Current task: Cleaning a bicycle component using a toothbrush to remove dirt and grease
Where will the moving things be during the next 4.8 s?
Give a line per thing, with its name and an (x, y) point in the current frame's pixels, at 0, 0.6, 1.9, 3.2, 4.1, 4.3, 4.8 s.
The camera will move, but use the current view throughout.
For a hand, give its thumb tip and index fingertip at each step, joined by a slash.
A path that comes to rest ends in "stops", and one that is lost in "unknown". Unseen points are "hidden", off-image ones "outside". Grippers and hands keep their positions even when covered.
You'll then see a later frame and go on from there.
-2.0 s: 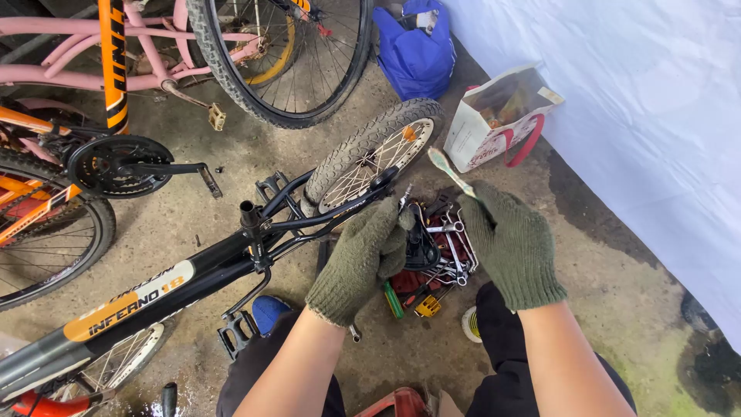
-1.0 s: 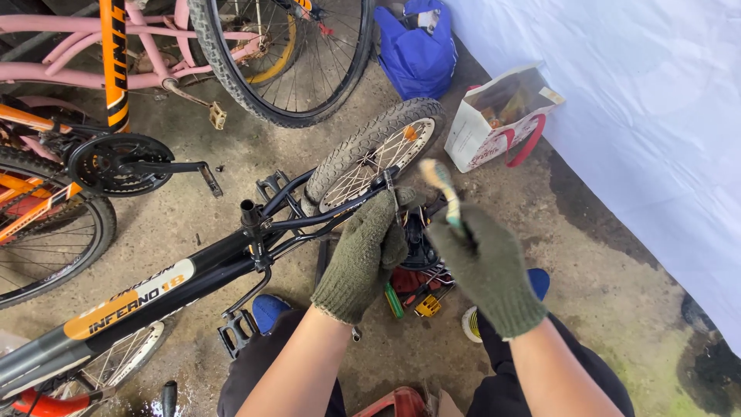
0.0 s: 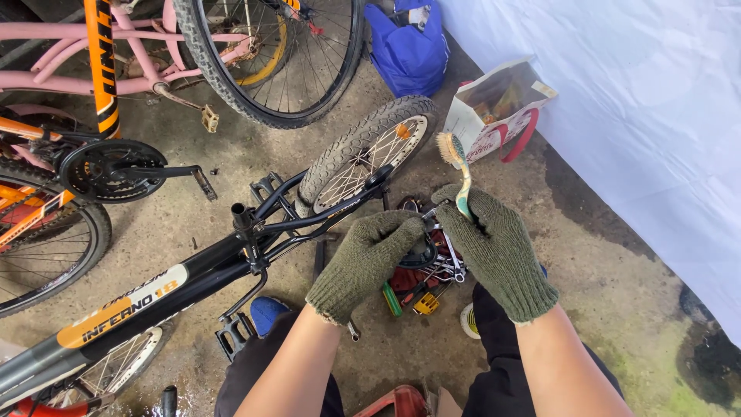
white and green toothbrush: (465, 185) (434, 197) (452, 183) (453, 183) (457, 182) (436, 198) (448, 179)
small metal bolt: (427, 214) (391, 192) (395, 187) (388, 186) (398, 191) (399, 197) (404, 195)
left hand: (424, 228)/(427, 222) (390, 214)/(405, 219) (394, 201)/(404, 207) (385, 202)/(396, 212) (383, 204)/(392, 226) stops
right hand: (443, 213)/(446, 198) (436, 218)/(453, 199) (459, 201)/(474, 179) (461, 199)/(464, 187) (463, 195)/(461, 194) (448, 210)/(446, 198) (451, 197)/(457, 188)

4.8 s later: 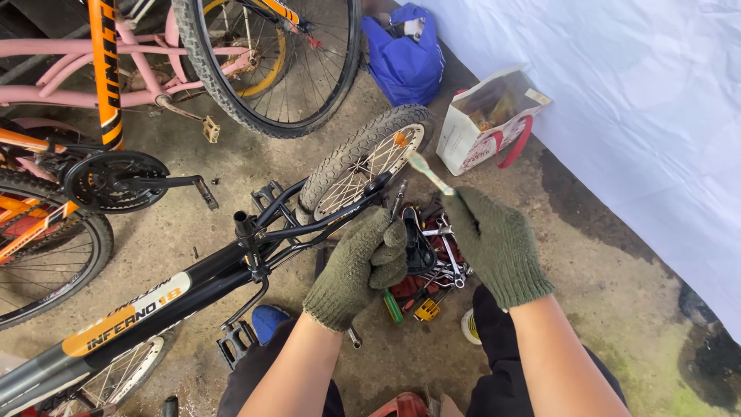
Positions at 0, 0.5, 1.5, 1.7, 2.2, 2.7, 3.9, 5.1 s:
white and green toothbrush: (441, 185) (445, 182) (430, 205) (431, 207) (431, 210) (432, 205) (429, 211) (428, 214)
small metal bolt: (398, 202) (395, 204) (358, 193) (384, 200) (371, 197) (366, 196) (388, 210) (402, 217)
left hand: (376, 212)/(387, 234) (369, 218)/(379, 230) (340, 201)/(348, 225) (381, 213)/(377, 242) (355, 201)/(360, 228) (349, 201)/(351, 232) (374, 214)/(380, 244) (390, 220)/(396, 249)
right hand: (445, 203)/(450, 194) (450, 202)/(450, 181) (433, 222)/(433, 196) (426, 232)/(428, 199) (439, 229)/(437, 207) (433, 226)/(433, 203) (431, 226)/(428, 200) (425, 226)/(423, 205)

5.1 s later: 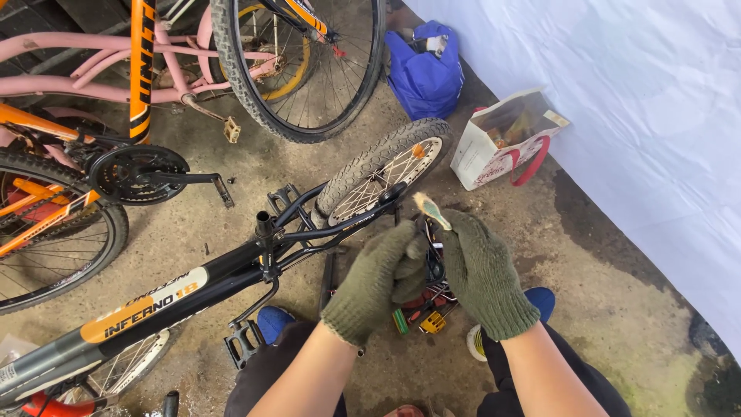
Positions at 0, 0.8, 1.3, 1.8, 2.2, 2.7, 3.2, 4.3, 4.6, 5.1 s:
white and green toothbrush: (443, 222) (446, 217) (446, 211) (465, 208) (472, 211) (444, 222) (475, 208) (455, 219) (474, 198) (455, 215)
small metal bolt: (419, 224) (390, 206) (386, 203) (396, 198) (437, 224) (425, 239) (430, 230) (418, 216) (418, 209) (420, 214)
left hand: (408, 225)/(412, 254) (375, 218)/(379, 246) (370, 212)/(376, 237) (394, 214)/(406, 237) (435, 246)/(441, 249) (421, 229)/(428, 221) (420, 234)/(420, 223) (408, 227)/(418, 244) (395, 231)/(409, 243) (405, 233)/(407, 250)
right hand: (440, 233)/(439, 213) (436, 228)/(446, 214) (450, 232)/(449, 219) (437, 226)/(447, 209) (440, 237)/(439, 226) (437, 261)/(421, 245) (455, 221)/(448, 221) (439, 226)/(441, 219) (460, 210)/(467, 199) (437, 219)/(454, 213)

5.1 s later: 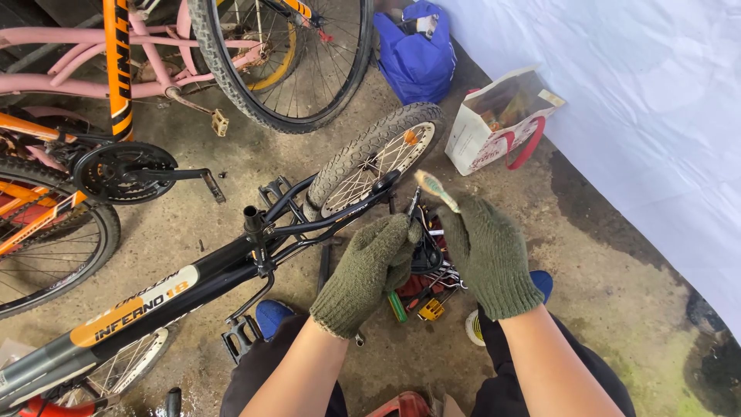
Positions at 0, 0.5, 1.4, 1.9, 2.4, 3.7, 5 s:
small metal bolt: (413, 204) (417, 212) (412, 208) (416, 214) (390, 195) (413, 207) (411, 200)
left hand: (398, 224)/(401, 241) (406, 229)/(415, 241) (397, 220)/(409, 233) (403, 229)/(403, 244) (380, 218)/(393, 235) (412, 226)/(411, 236) (410, 233)/(424, 232)
right hand: (432, 208)/(450, 201) (429, 219)/(433, 198) (445, 215)/(445, 197) (449, 216)/(447, 193) (447, 204)/(461, 182) (436, 202)/(453, 188) (453, 210)/(454, 187)

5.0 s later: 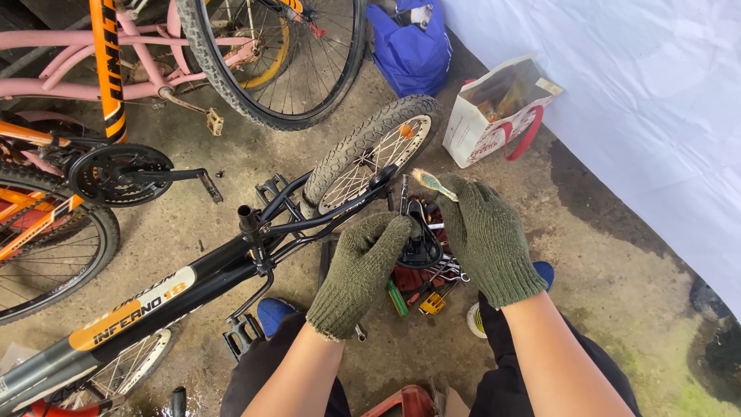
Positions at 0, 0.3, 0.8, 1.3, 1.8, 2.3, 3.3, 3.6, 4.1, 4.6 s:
white and green toothbrush: (448, 193) (442, 193) (443, 193) (454, 182) (451, 187) (477, 165) (451, 194) (469, 173) (459, 187) (440, 211)
left hand: (404, 231)/(418, 229) (417, 223)/(417, 210) (411, 227)/(407, 223) (425, 229)/(419, 229) (412, 223)/(411, 222) (408, 219)/(409, 220) (409, 216)/(412, 214) (417, 230)/(425, 225) (416, 219)/(421, 219) (411, 227)/(423, 227)
right hand: (447, 206)/(448, 183) (424, 200)/(440, 190) (432, 196)/(439, 185) (452, 192)/(451, 172) (448, 199)/(457, 180) (464, 177)/(474, 167) (449, 201)/(448, 179) (466, 188)/(469, 162) (454, 197)/(458, 174) (438, 215)/(434, 183)

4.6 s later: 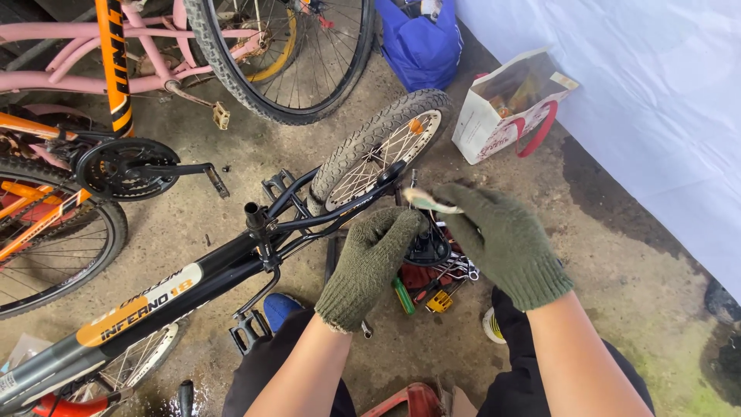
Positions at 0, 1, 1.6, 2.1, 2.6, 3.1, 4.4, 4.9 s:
white and green toothbrush: (446, 208) (434, 208) (449, 186) (462, 180) (450, 189) (445, 199) (440, 207) (445, 195)
left hand: (416, 225)/(428, 225) (417, 214)/(416, 215) (409, 211)/(417, 211) (415, 217)/(410, 212) (421, 222)/(414, 217) (418, 221)/(412, 215) (409, 215)/(403, 211) (410, 214)/(405, 209)
right hand: (444, 212)/(440, 180) (440, 219)/(438, 192) (450, 192)/(448, 173) (462, 184)/(460, 163) (449, 198)/(456, 174) (445, 206)/(446, 183) (432, 217)/(442, 196) (446, 210)/(450, 184)

